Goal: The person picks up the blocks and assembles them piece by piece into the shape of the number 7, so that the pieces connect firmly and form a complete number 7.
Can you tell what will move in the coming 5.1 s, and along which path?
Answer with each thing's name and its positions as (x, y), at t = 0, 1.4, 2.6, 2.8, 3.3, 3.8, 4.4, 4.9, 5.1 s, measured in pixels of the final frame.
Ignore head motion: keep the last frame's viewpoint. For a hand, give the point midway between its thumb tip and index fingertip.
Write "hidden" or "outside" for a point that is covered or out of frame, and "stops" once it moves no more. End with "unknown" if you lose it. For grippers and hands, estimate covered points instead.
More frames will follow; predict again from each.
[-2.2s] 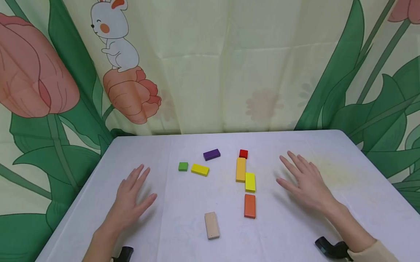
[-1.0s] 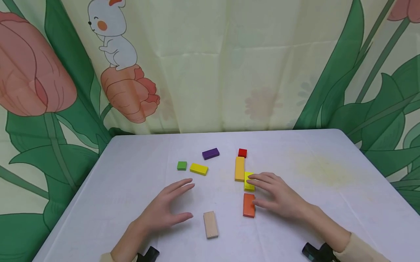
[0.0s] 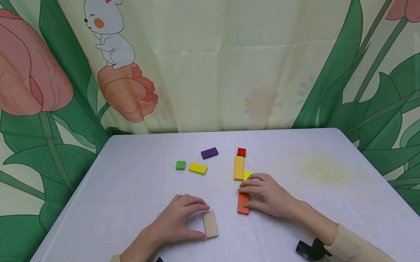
plain wooden block: (210, 224) (215, 219) (219, 210) stops
red-orange rectangular block: (243, 203) (227, 192) (223, 189) stops
left hand: (211, 225) (218, 224) (221, 213) stops
right hand: (244, 200) (227, 190) (224, 187) stops

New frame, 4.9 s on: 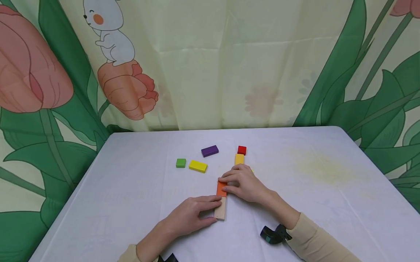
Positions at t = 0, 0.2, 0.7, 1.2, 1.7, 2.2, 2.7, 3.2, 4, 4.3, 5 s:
bright yellow rectangular block: hidden hidden hidden hidden hidden (248, 179) (248, 179) (249, 179) (249, 178) (247, 174) (236, 167)
right hand: (223, 186) (222, 186) (223, 187) (223, 187) (225, 182) (240, 173) (247, 174) (248, 181) (248, 179) (246, 176) (235, 169)

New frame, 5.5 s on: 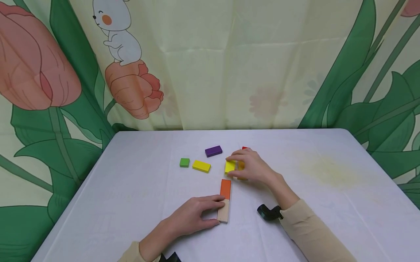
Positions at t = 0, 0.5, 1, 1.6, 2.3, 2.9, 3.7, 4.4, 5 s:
bright yellow rectangular block: (230, 167) (228, 169) (228, 169) (227, 170) (228, 171) (227, 173) (228, 176) stops
left hand: (225, 215) (225, 215) (225, 215) (224, 215) (225, 214) (225, 217) (225, 222) stops
right hand: (229, 168) (227, 170) (229, 164) (228, 168) (228, 170) (228, 172) (228, 174) (229, 176) (238, 166)

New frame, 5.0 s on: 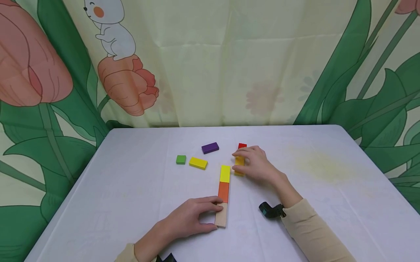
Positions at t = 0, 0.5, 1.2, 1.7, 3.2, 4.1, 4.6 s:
long amber block: (240, 163) (239, 163) (237, 163) (234, 161) (227, 153) (225, 154) hidden
right hand: (235, 163) (240, 162) (238, 162) (235, 159) (227, 152) (226, 155) unknown

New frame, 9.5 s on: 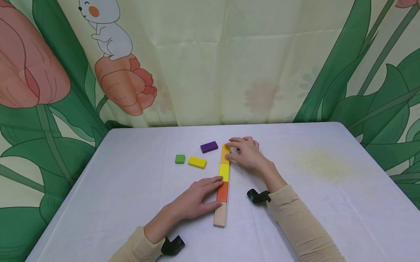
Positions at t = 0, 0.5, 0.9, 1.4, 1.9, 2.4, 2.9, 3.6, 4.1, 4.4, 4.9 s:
small red square block: hidden (241, 145) (241, 146) (241, 146) (240, 145) (236, 142) (230, 141) (228, 141) stops
right hand: (227, 151) (241, 145) (244, 145) (244, 145) (243, 142) (238, 139) (233, 138) (230, 139) stops

